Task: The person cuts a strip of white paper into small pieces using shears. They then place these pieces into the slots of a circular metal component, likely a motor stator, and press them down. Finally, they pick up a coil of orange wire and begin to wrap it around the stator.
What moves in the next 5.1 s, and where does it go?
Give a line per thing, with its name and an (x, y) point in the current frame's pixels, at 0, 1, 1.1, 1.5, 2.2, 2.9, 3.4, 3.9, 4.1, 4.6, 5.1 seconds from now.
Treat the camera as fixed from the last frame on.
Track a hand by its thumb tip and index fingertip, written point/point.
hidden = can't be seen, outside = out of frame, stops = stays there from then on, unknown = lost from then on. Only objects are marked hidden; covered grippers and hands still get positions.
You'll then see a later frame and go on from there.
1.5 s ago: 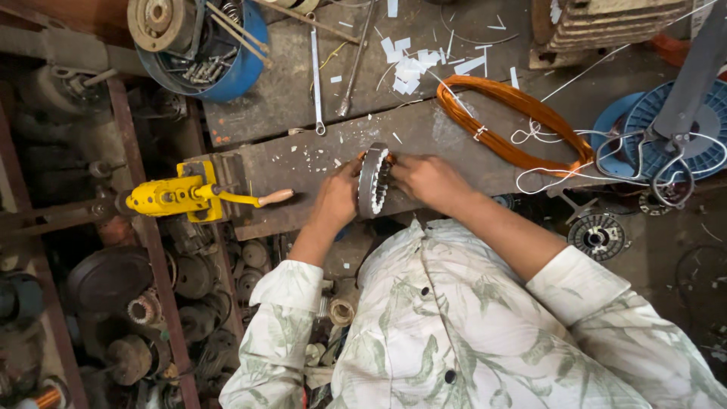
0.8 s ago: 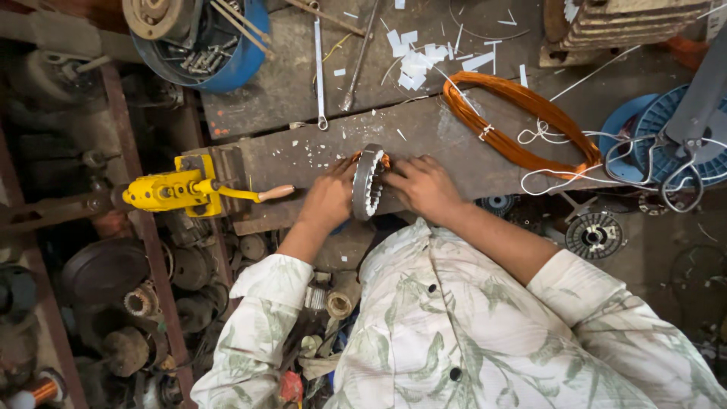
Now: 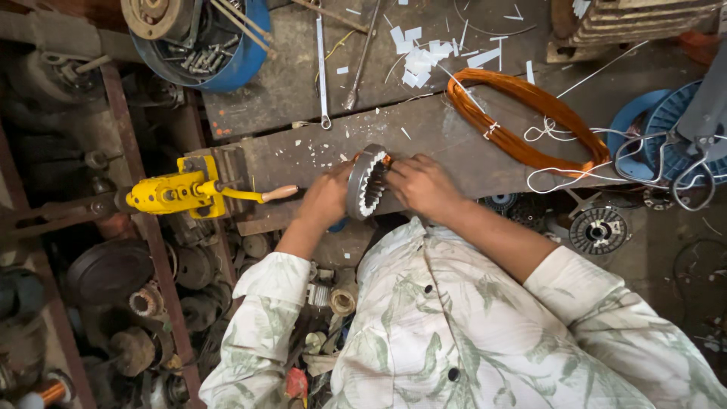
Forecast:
left hand: (353, 189)/(362, 167) (351, 188)/(364, 171) (352, 190)/(365, 173) (357, 189)/(364, 168) (353, 196)/(361, 178) (358, 196)/(366, 177) (354, 204)/(367, 179) (366, 212)/(378, 184) (365, 210)/(376, 186) (368, 210)/(373, 189) (365, 208)/(364, 188)

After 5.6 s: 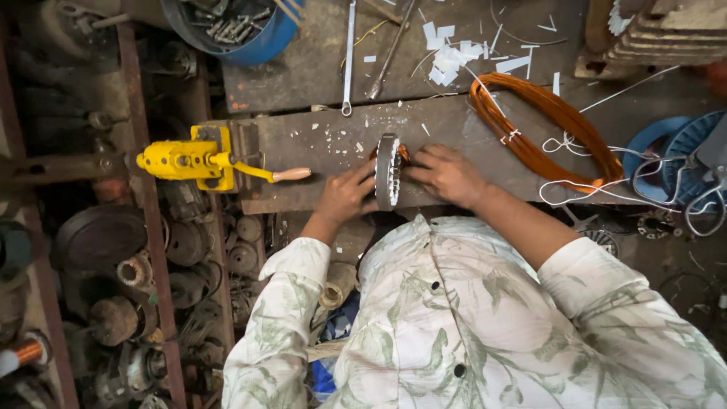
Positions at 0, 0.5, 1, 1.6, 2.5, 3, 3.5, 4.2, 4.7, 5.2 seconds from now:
small white paper piece: hidden hidden hidden (413, 165) (409, 178) (411, 189) (402, 173) stops
left hand: (383, 202)/(380, 176) (394, 211)/(379, 183) (398, 207)/(377, 178) (407, 190)/(397, 159) (399, 185)/(394, 170) (404, 191)/(400, 185) (386, 183)/(356, 143) (378, 180)/(365, 141) stops
right hand: (425, 186)/(407, 172) (414, 184)/(406, 172) (450, 66)/(453, 56) (422, 168)/(420, 150) (414, 192)/(416, 170) (425, 195)/(428, 187) (410, 178)/(409, 170) (407, 174)/(405, 163) stops

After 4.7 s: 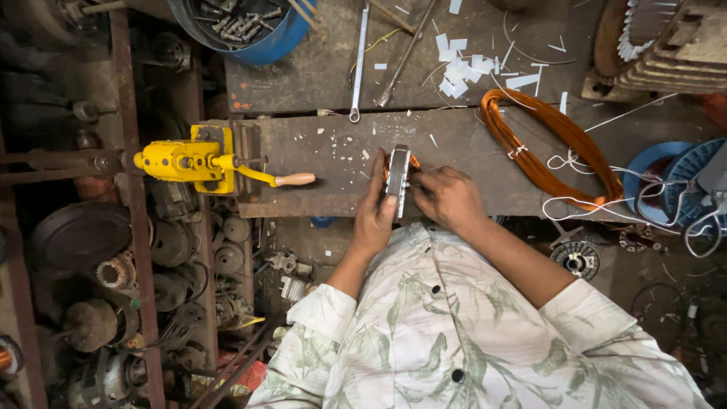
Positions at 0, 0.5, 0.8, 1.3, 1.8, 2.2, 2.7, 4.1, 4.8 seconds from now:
small ring-shaped metal stator with copper winding: (398, 181) (399, 180) (402, 184) (399, 185) (410, 168) (418, 157) (431, 136) (462, 113) (436, 140)
left hand: (391, 196)/(377, 156) (393, 195)/(381, 154) (392, 197)/(383, 157) (382, 193)/(386, 159) (386, 174)/(367, 151) (415, 159)/(412, 140) (412, 157)/(389, 135) (430, 138)/(412, 116) (426, 140)/(420, 125)
right hand: (415, 191)/(416, 179) (412, 190)/(414, 183) (423, 199)/(422, 189) (425, 208)/(412, 192) (441, 174)/(413, 175) (415, 190)/(423, 170) (448, 141)/(449, 145) (462, 129)/(472, 125) (432, 167)/(451, 145)

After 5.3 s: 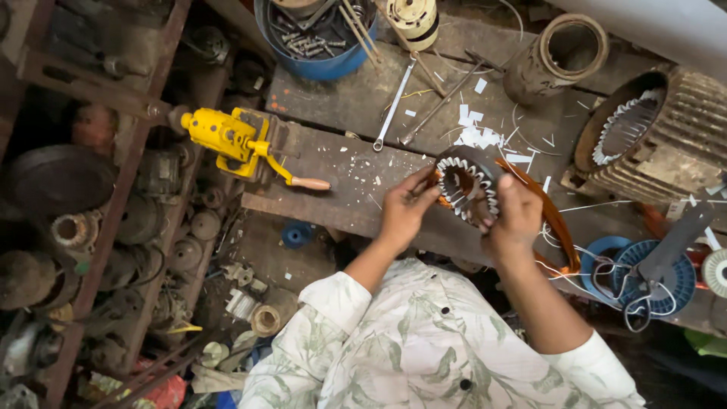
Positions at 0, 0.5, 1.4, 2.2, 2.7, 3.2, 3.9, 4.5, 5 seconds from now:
small ring-shaped metal stator with copper winding: (469, 187) (462, 188) (424, 209) (413, 203) (414, 205) (423, 196) (451, 195) (434, 199) (431, 203)
left hand: (435, 190)/(432, 168) (437, 183)/(440, 167) (411, 191)/(429, 182) (387, 175)/(422, 182) (387, 180)/(415, 180) (393, 173)/(427, 177) (434, 192)/(431, 172) (431, 204)/(434, 194) (410, 201)/(412, 183)
right hand: (509, 177)/(484, 197) (474, 205)/(466, 215) (443, 201)/(447, 176) (441, 189)/(444, 183) (442, 199)/(438, 174) (419, 207)/(421, 196) (501, 183)/(464, 195) (427, 227)/(439, 210) (417, 233)/(431, 209)

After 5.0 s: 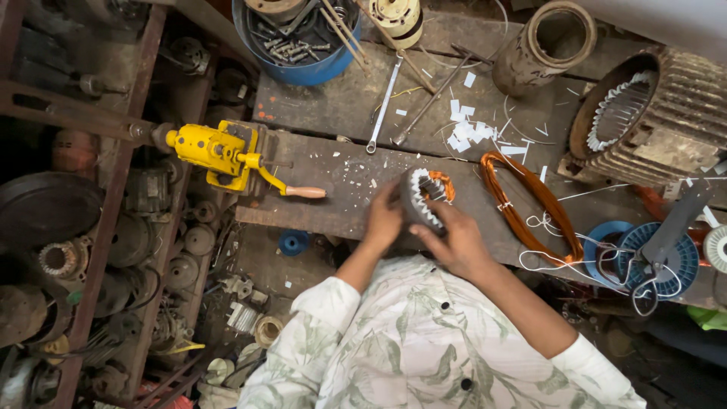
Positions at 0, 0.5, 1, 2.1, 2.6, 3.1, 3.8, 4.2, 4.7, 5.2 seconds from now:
left hand: (404, 198)/(403, 179) (392, 196)/(385, 185) (405, 192)/(403, 178) (415, 161)/(435, 169) (415, 159)/(433, 170) (413, 163)/(430, 177) (418, 168)/(428, 160) (421, 171)/(422, 160) (419, 164)/(420, 154) (425, 167)/(428, 155)
right hand: (414, 231)/(425, 205) (396, 237)/(403, 214) (447, 207)/(464, 195) (441, 174)/(444, 168) (446, 162)/(451, 153) (439, 160)/(445, 153) (433, 178)/(435, 167) (495, 188)/(500, 182) (535, 221)/(543, 220) (481, 229)/(487, 224)

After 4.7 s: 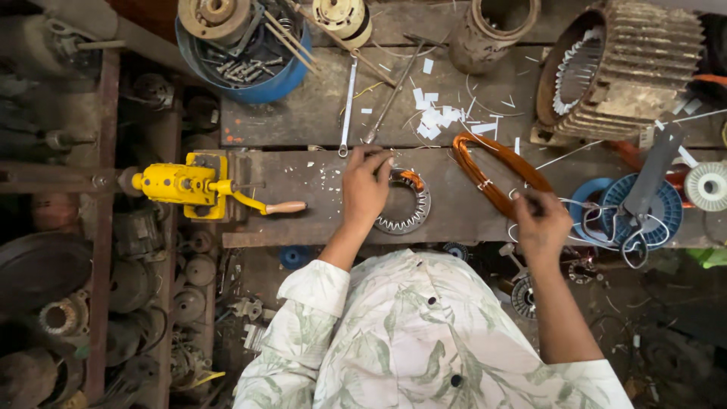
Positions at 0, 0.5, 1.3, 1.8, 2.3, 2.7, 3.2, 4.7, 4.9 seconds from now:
small ring-shaped metal stator with copper winding: (400, 203) (400, 203) (397, 203) (399, 201) (399, 200) (396, 203) (394, 202) (390, 190) (390, 187)
left hand: (389, 160)/(389, 150) (396, 162)/(396, 150) (401, 182)/(385, 152) (400, 173)/(384, 153) (401, 180)/(395, 152) (402, 181)/(396, 154) (390, 192)/(369, 168) (412, 196)/(387, 169) (411, 196)/(383, 167)
right hand: (516, 196)/(525, 194) (464, 213)/(469, 207) (408, 188)/(413, 183) (412, 188)/(421, 171) (410, 185)/(416, 172) (411, 188)/(414, 173) (413, 216)/(434, 200) (495, 190)/(508, 187) (502, 183)/(512, 179)

